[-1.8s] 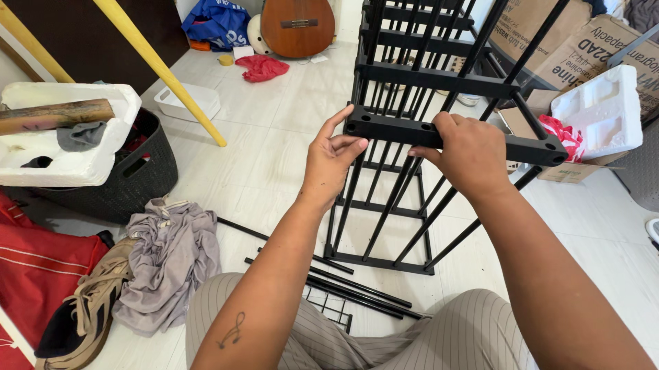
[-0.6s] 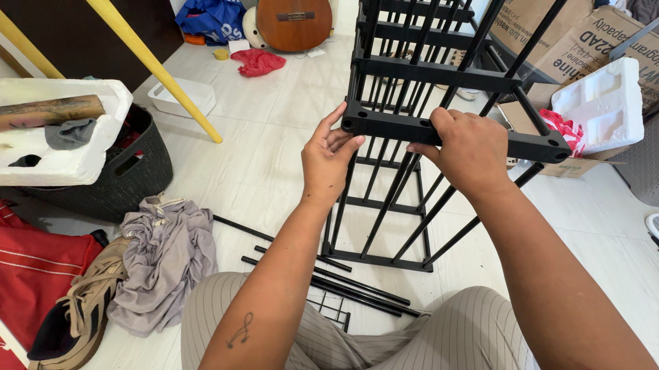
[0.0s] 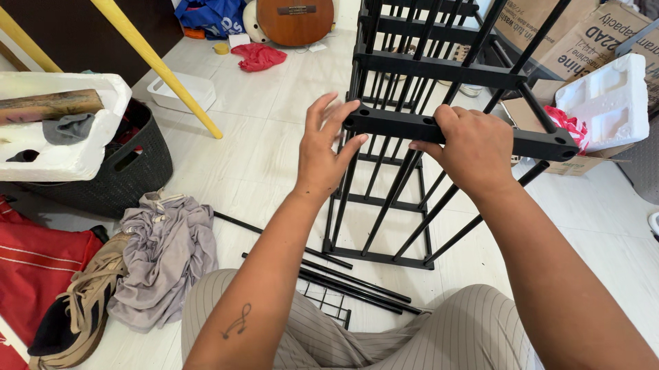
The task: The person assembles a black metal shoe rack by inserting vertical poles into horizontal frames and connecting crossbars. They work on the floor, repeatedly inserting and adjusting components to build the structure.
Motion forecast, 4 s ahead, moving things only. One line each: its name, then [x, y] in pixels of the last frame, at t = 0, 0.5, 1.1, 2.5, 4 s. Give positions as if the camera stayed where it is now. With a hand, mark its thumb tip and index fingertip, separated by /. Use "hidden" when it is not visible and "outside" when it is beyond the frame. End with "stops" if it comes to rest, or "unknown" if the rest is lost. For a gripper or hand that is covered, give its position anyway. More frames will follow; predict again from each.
left hand: [363, 138]/[356, 102] [363, 135]/[370, 111] [416, 169]/[398, 117] [416, 150]/[397, 117] [414, 149]/[395, 116]

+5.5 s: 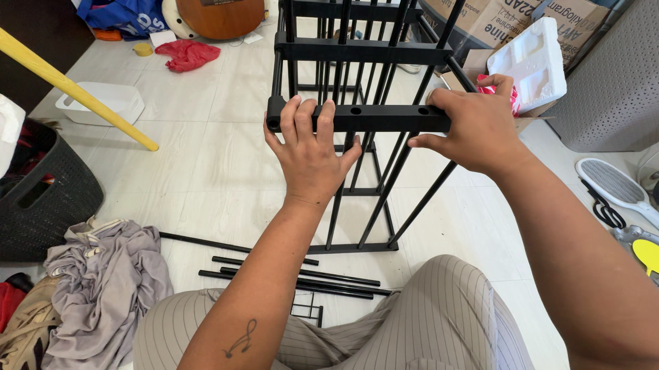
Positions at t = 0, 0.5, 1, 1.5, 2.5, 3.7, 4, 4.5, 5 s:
black metal shoe rack frame: [371, 118] [371, 119] [369, 118] [361, 116] [357, 118] [357, 121] [361, 125] [367, 124] [364, 118]
left hand: [358, 140]/[331, 106] [356, 139]/[330, 105] [356, 139]/[328, 104] [384, 148]/[361, 124] [409, 138]/[408, 134] [421, 167]/[401, 139] [370, 130]/[368, 114] [357, 90]/[356, 95] [365, 90]/[353, 81]
right hand: [411, 147]/[436, 119] [402, 153]/[436, 118] [402, 147]/[434, 123] [402, 152]/[419, 114] [415, 130]/[417, 118] [413, 135]/[411, 119] [410, 139]/[408, 116] [426, 43]/[436, 52] [395, 28]/[409, 63]

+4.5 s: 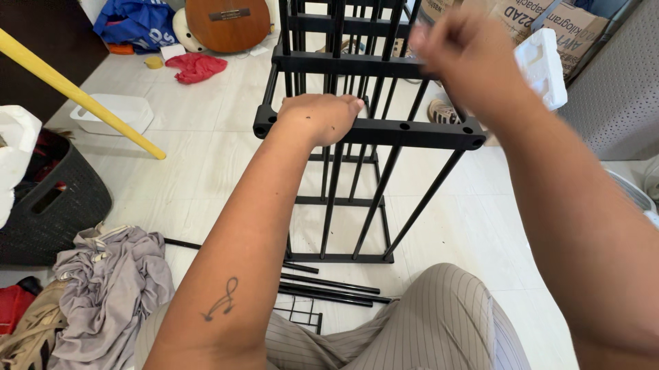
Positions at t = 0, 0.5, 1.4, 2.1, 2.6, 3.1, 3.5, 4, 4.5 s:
left hand: [352, 99]/[351, 103] [361, 99]/[350, 90] [406, 89]/[381, 113] [415, 99]/[388, 115] [410, 99]/[391, 106] [472, 117]/[447, 133] [483, 120]/[442, 154] [481, 120]/[444, 144] [437, 73]/[418, 56]
right hand: [417, 54]/[428, 62] [388, 39]/[402, 73] [529, 73]/[516, 87] [453, 160]/[487, 114] [452, 157]/[478, 112] [448, 160]/[472, 118] [463, 157]/[462, 139] [478, 153]/[481, 133] [510, 20]/[501, 45]

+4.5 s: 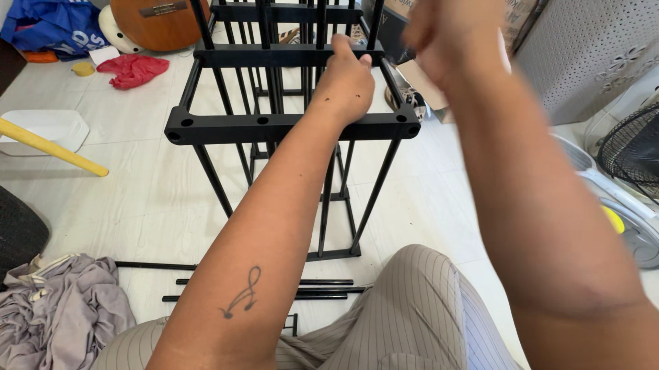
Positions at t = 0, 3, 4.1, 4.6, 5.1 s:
black metal shoe rack frame: [295, 127] [294, 126] [274, 134] [284, 135] [292, 130]
left hand: [366, 57]/[346, 40] [177, 73]/[154, 61] unknown
right hand: outside/[418, 22] [172, 12]/outside [181, 80]/[184, 22] [195, 69]/[198, 21] outside

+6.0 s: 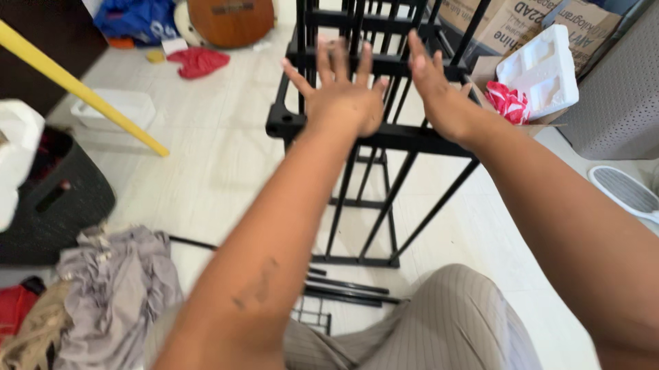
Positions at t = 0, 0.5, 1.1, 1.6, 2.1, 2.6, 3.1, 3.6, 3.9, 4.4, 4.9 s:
left hand: [381, 71]/[365, 30] [424, 77]/[423, 25] [357, 7]/outside [390, 24]/[348, 2] [418, 38]/[390, 20] [475, 162]/[478, 131] [474, 161]/[472, 134] [473, 165]/[481, 129] [471, 163]/[483, 127] [470, 167]/[480, 126] [466, 181]/[481, 122]
right hand: [422, 56]/[418, 28] [495, 32]/[463, 9] [395, 35]/outside [449, 45]/[438, 31] [505, 144]/[492, 130] [466, 166]/[500, 116] [468, 166]/[498, 120] [463, 168]/[501, 128] [465, 169]/[499, 131] [462, 166]/[479, 142] [478, 160]/[469, 152]

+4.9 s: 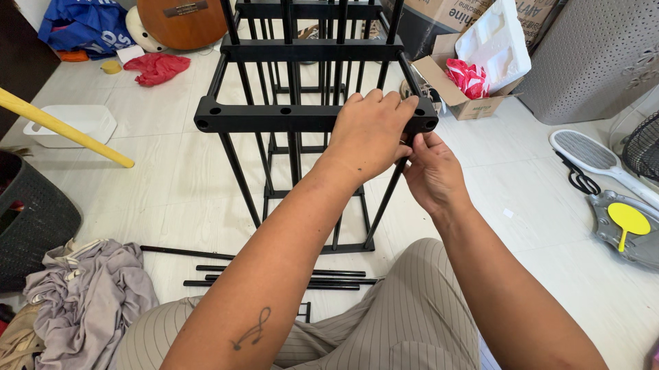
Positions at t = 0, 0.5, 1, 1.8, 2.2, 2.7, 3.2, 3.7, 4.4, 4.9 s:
black metal shoe rack frame: [313, 118] [309, 119] [311, 120] [312, 119] [314, 115] [322, 122] [321, 120] [317, 118] [307, 119] [287, 116]
left hand: [407, 155]/[412, 98] [402, 156]/[408, 99] [402, 154]/[407, 102] [396, 137]/[407, 102] [406, 154]/[398, 102] [384, 18]/outside [360, 72]/[344, 36] [340, 51]/[310, 20] [232, 48]/[201, 25] [167, 83]/[170, 72]
right hand: [417, 134]/[410, 129] [410, 138]/[405, 128] [411, 135]/[405, 127] [411, 141]/[415, 116] outside/[516, 31] [419, 29]/[426, 69] outside/[477, 7] outside/[450, 16] [369, 23]/[374, 49] outside

